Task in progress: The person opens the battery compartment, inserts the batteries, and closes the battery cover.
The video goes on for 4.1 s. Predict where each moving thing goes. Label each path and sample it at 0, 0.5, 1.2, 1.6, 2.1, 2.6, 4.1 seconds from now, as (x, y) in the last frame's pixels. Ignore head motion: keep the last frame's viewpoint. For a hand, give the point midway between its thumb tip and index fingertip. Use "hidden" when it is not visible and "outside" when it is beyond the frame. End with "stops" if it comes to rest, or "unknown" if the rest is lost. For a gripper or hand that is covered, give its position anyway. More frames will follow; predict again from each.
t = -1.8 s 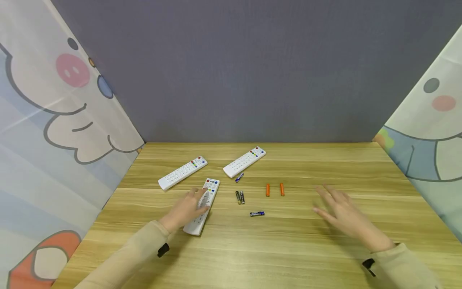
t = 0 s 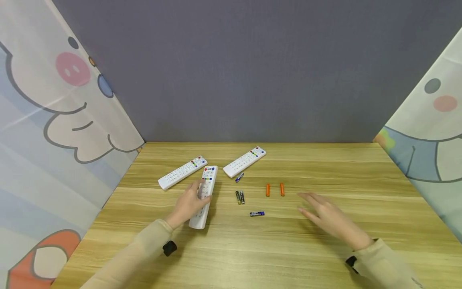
white remote control: (204, 197) (210, 194) (220, 187) (224, 185) (227, 186) (231, 187) (238, 189)
left hand: (205, 191) (209, 187) (216, 182) (217, 180) (220, 182) (222, 184) (215, 179)
right hand: (302, 205) (291, 208) (275, 213) (263, 216) (257, 214) (254, 210) (260, 214)

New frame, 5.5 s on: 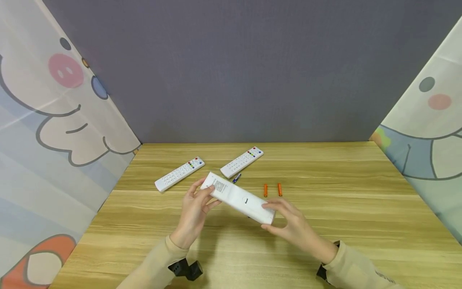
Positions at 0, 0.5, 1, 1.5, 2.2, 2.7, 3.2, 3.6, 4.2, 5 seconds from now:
white remote control: (238, 197) (237, 199) (238, 202) (238, 204) (238, 203) (239, 205) stops
right hand: (263, 221) (261, 222) (256, 221) (250, 218) (248, 219) (249, 221) (252, 223) (251, 221) (254, 216) (257, 212)

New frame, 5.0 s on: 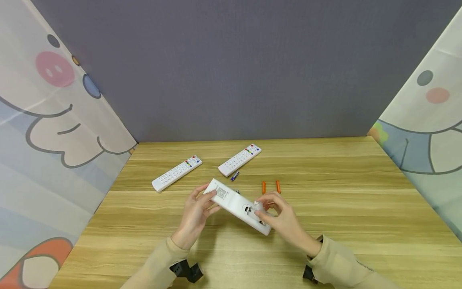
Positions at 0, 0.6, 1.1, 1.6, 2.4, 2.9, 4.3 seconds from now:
white remote control: (238, 206) (236, 209) (227, 208) (218, 207) (211, 205) (209, 204) (206, 201)
white battery cover: (261, 209) (272, 204) (293, 201) (302, 203) (304, 203) (304, 203) hidden
left hand: (210, 192) (208, 194) (198, 196) (187, 196) (180, 196) (179, 194) (175, 192)
right hand: (256, 212) (270, 201) (291, 197) (300, 202) (303, 207) (302, 207) (285, 202)

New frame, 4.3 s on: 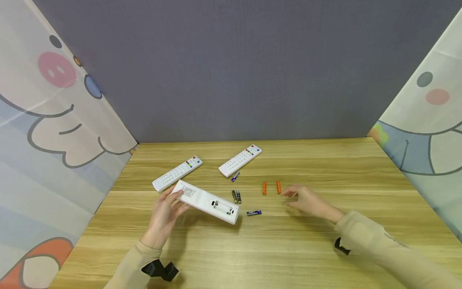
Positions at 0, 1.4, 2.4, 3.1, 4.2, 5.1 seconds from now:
white remote control: (206, 201) (202, 203) (205, 204) (207, 204) (215, 202) (220, 200)
blue battery: (254, 213) (254, 213) (254, 212) (253, 207) (251, 204) (248, 204)
left hand: (176, 192) (172, 193) (175, 193) (177, 194) (184, 191) (191, 189)
right hand: (286, 203) (255, 216) (254, 218) (253, 214) (249, 209) (248, 212)

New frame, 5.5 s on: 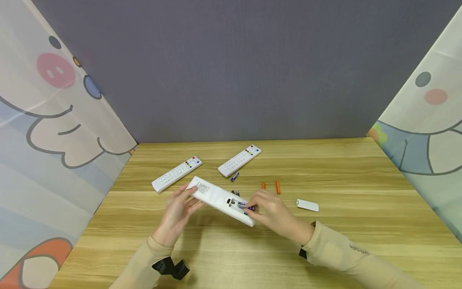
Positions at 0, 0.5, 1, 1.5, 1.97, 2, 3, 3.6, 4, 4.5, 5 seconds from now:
white remote control: (221, 201) (224, 202) (225, 203) (226, 203) (226, 204) (226, 204) (228, 206) (228, 207) (225, 209) (220, 210) (216, 210)
blue battery: (246, 206) (243, 206) (244, 208) (243, 208) (243, 209) (244, 209) (245, 213) (244, 214) (241, 215) (235, 216) (232, 216)
left hand: (192, 189) (194, 189) (195, 190) (194, 190) (195, 191) (195, 191) (198, 192) (198, 193) (196, 194) (189, 195) (184, 196)

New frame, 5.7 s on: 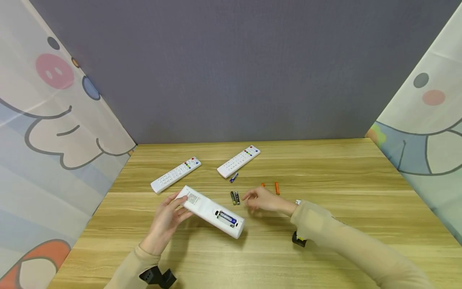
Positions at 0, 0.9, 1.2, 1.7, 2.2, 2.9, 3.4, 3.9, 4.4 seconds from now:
right hand: (245, 205) (237, 197) (236, 196) (235, 198) (237, 199) (236, 198) (237, 194) stops

